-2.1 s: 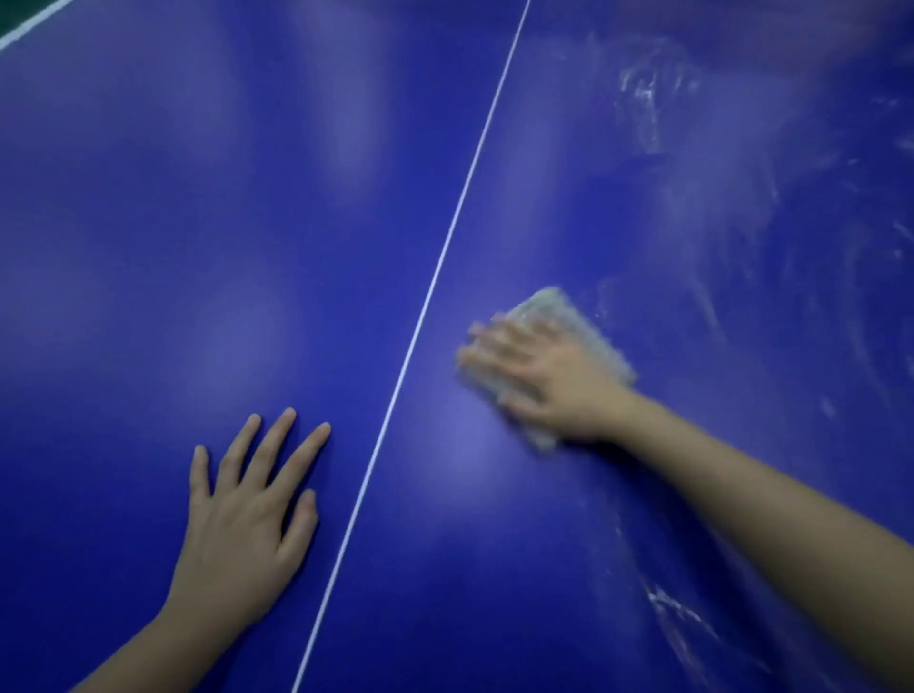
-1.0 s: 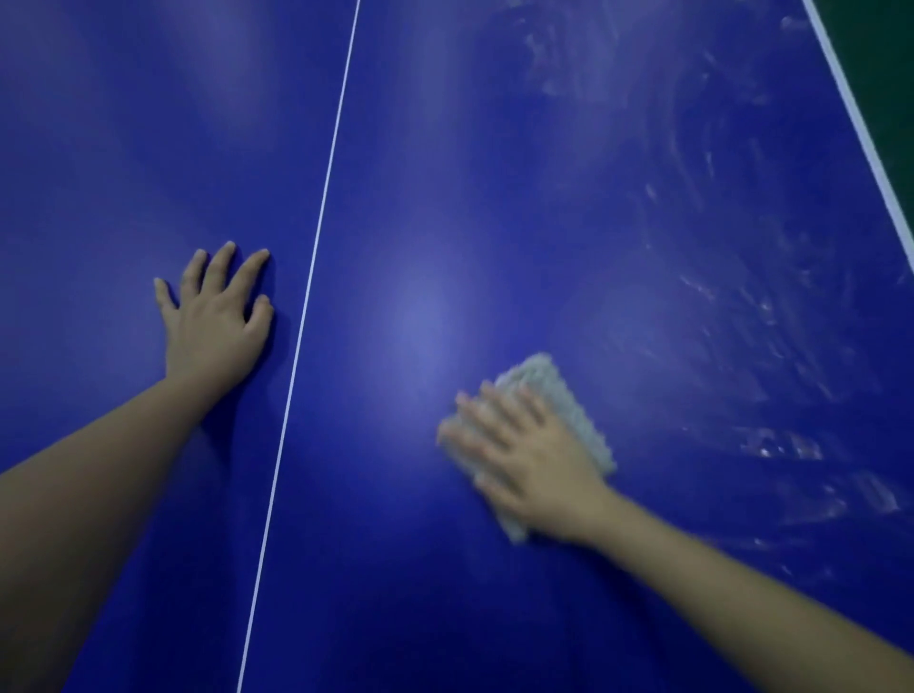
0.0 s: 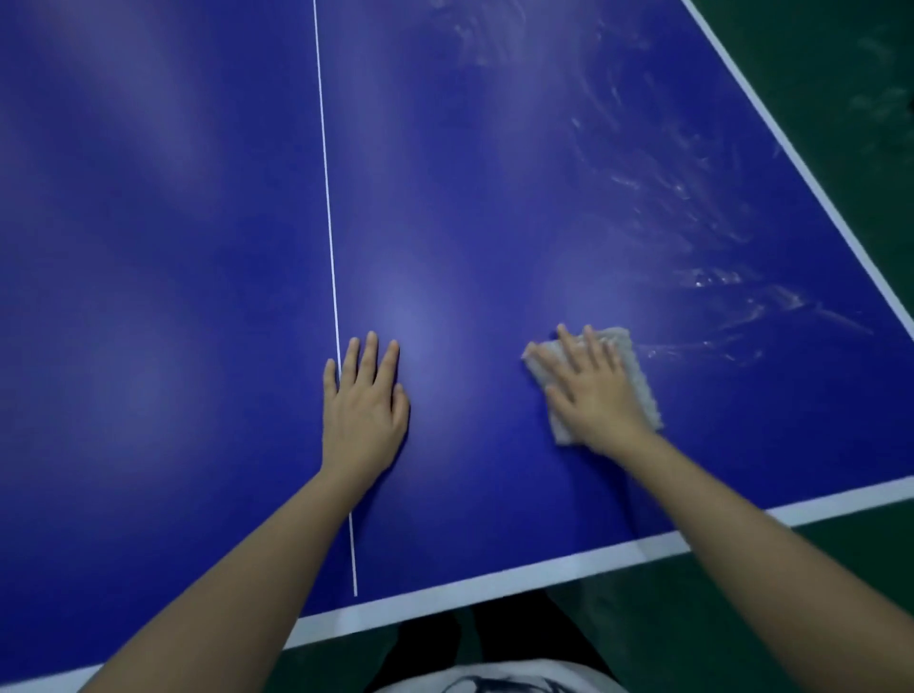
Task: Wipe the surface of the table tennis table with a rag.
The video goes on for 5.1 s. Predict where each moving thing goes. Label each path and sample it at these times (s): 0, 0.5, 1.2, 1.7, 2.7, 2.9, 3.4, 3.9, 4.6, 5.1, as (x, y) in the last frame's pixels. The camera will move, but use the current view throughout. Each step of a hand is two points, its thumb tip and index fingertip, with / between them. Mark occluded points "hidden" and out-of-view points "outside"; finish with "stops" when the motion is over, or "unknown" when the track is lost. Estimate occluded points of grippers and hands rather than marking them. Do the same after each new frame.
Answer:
light grey-blue rag: (593, 386) (497, 502) (580, 440) (647, 340) (612, 114) (573, 118) (623, 94) (541, 221) (613, 392) (579, 510)
left hand: (394, 385)/(388, 345) (392, 383)/(387, 343) (394, 380)/(386, 346) (475, 305)/(462, 275) (478, 270)/(454, 246) (477, 271)/(454, 246) (476, 272)/(455, 246) (479, 268)/(455, 246) (516, 315)/(505, 296) (506, 408)/(493, 374)
right hand: (550, 380)/(535, 340) (451, 514)/(447, 455) (539, 448)/(542, 392) (607, 350)/(589, 309) (584, 99)/(588, 78) (535, 108)/(538, 82) (594, 79)/(601, 69) (519, 238)/(491, 213) (610, 426)/(569, 409) (558, 557)/(520, 511)

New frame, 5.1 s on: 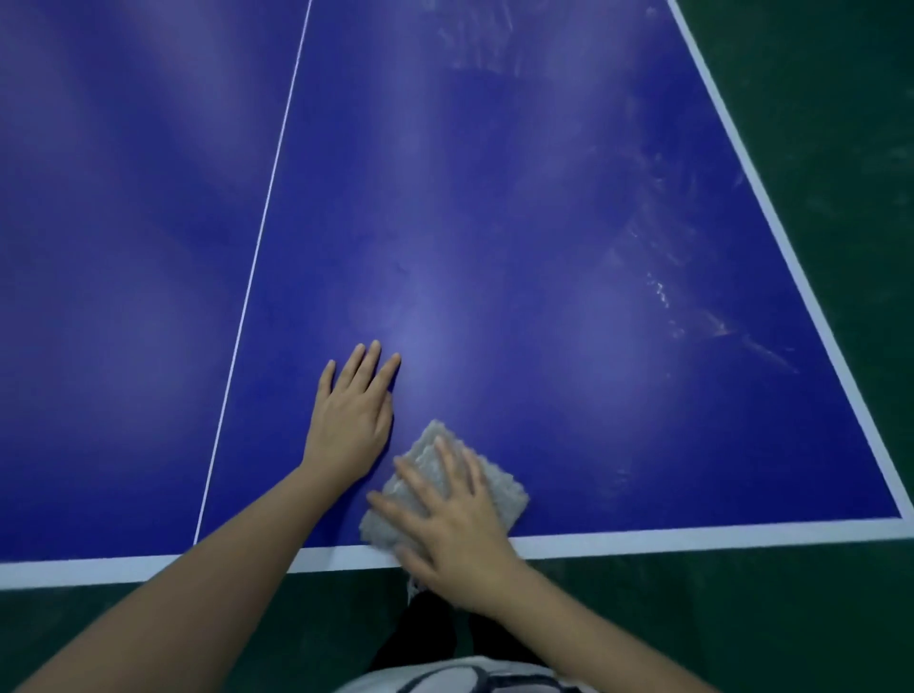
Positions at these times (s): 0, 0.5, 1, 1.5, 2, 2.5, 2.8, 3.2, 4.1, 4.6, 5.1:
light grey-blue rag: (443, 502) (733, 525) (549, 421) (588, 475) (852, 446) (800, 366) (757, 420) (646, 224) (587, 202) (519, 76) (635, 248)
left hand: (386, 390)/(391, 358) (385, 392)/(390, 353) (373, 392)/(392, 358) (439, 381)/(449, 356) (636, 393)/(613, 358) (634, 396)/(614, 357) (643, 394)/(611, 361) (657, 384)/(613, 359) (626, 398)/(576, 401) (627, 337)/(583, 361) (629, 337)/(586, 352)
right hand: (407, 543)/(385, 493) (676, 481)/(697, 445) (514, 412)/(512, 370) (553, 485)/(544, 445) (792, 438)/(782, 393) (766, 380)/(742, 342) (759, 463)/(711, 440) (624, 242)/(599, 216) (576, 231)/(543, 211) (504, 83)/(481, 70) (668, 262)/(635, 280)

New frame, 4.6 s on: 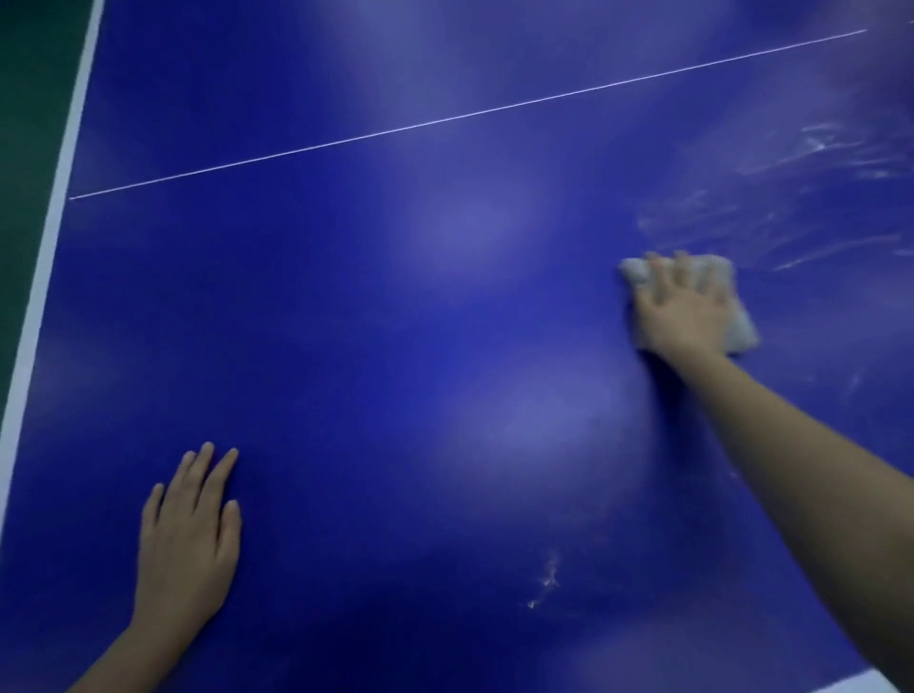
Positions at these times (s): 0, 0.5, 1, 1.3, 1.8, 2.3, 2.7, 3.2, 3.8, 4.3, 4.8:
light grey-blue rag: (688, 304) (412, 517) (629, 539) outside outside outside outside (584, 681) (782, 508) (882, 317) (724, 235)
left hand: (233, 498)/(227, 456) (229, 499)/(228, 454) (148, 617)/(161, 568) (114, 666)/(142, 612) (85, 687)/(114, 630) outside (170, 691)/(197, 643) (482, 525)/(474, 474) (565, 423)/(538, 386) (561, 430)/(537, 391) (576, 426)/(540, 399)
right hand: (649, 285)/(661, 255) (382, 568)/(360, 522) (559, 508)/(580, 458) outside (526, 647)/(553, 588) outside outside/(488, 629) outside/(530, 641) (726, 520)/(706, 465) (815, 293)/(834, 263) (691, 230)/(683, 201)

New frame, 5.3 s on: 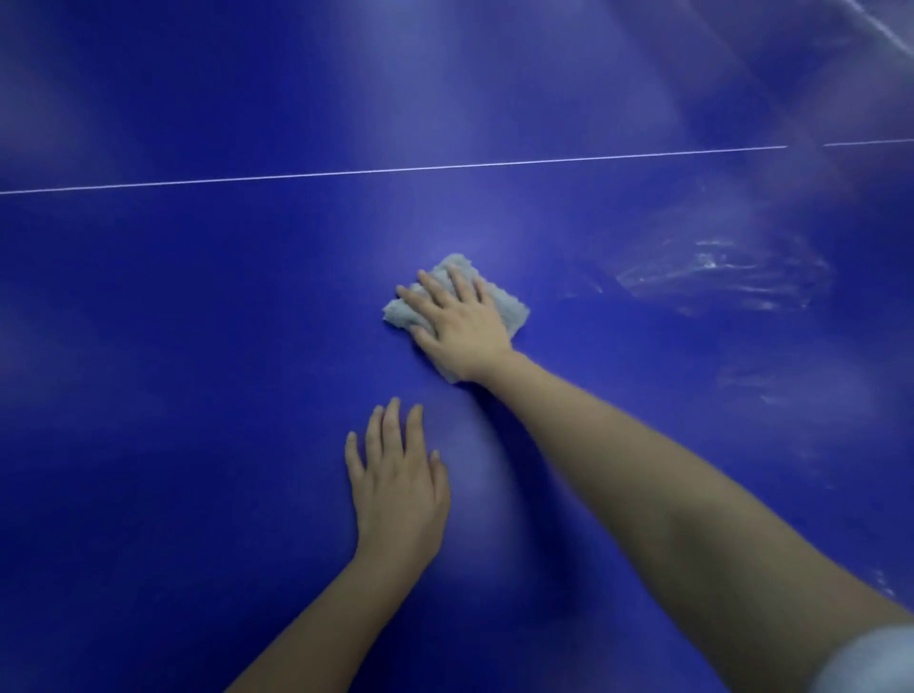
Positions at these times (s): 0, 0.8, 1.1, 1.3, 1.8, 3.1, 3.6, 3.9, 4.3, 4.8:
light grey-blue rag: (456, 314) (670, 219) (618, 235) (614, 207) (747, 268) (640, 261) (653, 268) (586, 444) (794, 289) (580, 479)
left hand: (432, 459)/(414, 414) (557, 364)/(518, 336) (562, 362)/(517, 338) (561, 362)/(516, 335) (545, 362)/(513, 329) (544, 362)/(518, 325) (518, 540)/(484, 499) (514, 540)/(479, 498) (517, 542)/(478, 497) (491, 552)/(474, 505)
right hand: (423, 320)/(414, 283) (647, 207)/(645, 183) (584, 231)/(579, 205) (593, 206)/(579, 182) (702, 263)/(700, 232) (599, 270)/(585, 240) (603, 273)/(591, 245) (577, 502)/(529, 473) (748, 270)/(749, 248) (562, 520)/(518, 486)

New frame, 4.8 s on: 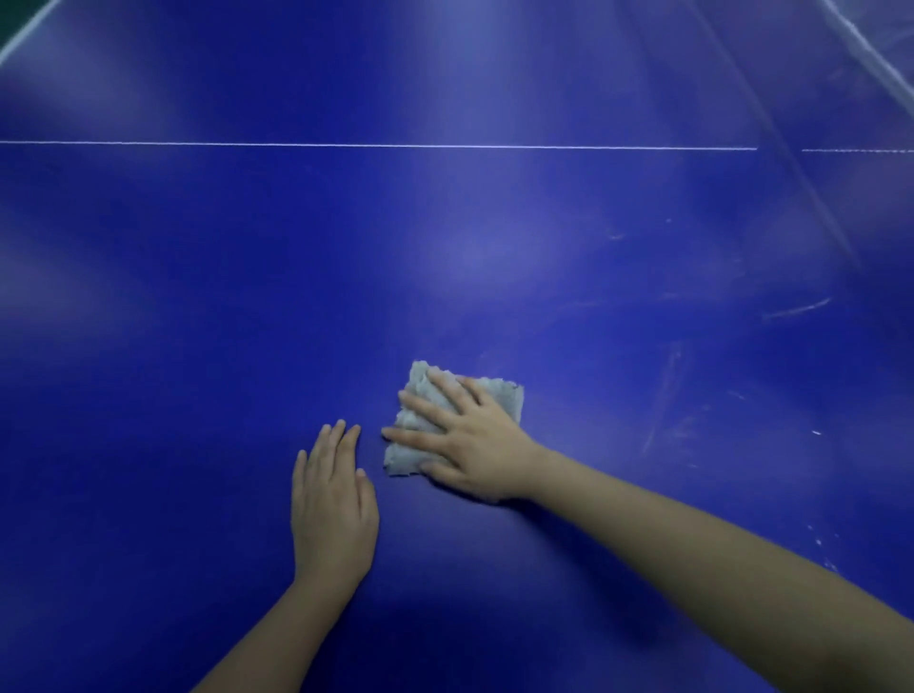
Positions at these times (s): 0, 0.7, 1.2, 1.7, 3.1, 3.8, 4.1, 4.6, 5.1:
light grey-blue rag: (453, 426) (440, 496) (481, 277) (539, 263) outside (573, 666) (868, 643) (674, 433) (562, 501)
left hand: (352, 471)/(350, 433) (333, 503)/(330, 457) (297, 534)/(299, 496) (299, 524)/(300, 494) (303, 536)/(294, 493) (301, 538)/(293, 495) (293, 534)/(287, 493) (432, 459)/(419, 421) (391, 415)/(371, 384)
right hand: (425, 457)/(396, 425) (419, 537)/(380, 505) (437, 275)/(436, 244) (502, 252)/(508, 229) outside/(470, 668) (533, 650)/(536, 585) (797, 575)/(826, 538) (642, 437)/(622, 396) (554, 533)/(510, 508)

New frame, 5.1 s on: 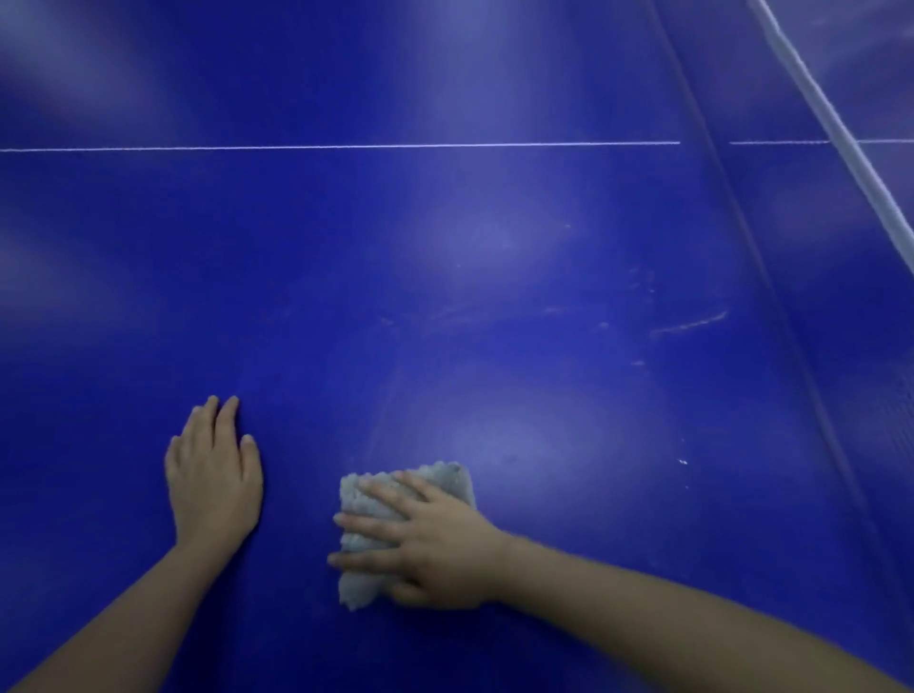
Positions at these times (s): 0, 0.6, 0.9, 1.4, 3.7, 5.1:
light grey-blue rag: (407, 532) (403, 367) (584, 185) (395, 240) (667, 193) (718, 412)
right hand: (390, 566)/(350, 539) (389, 388)/(359, 373) (542, 176)/(545, 153) (366, 251)/(343, 233) (622, 174)/(630, 155) (667, 399)/(673, 359)

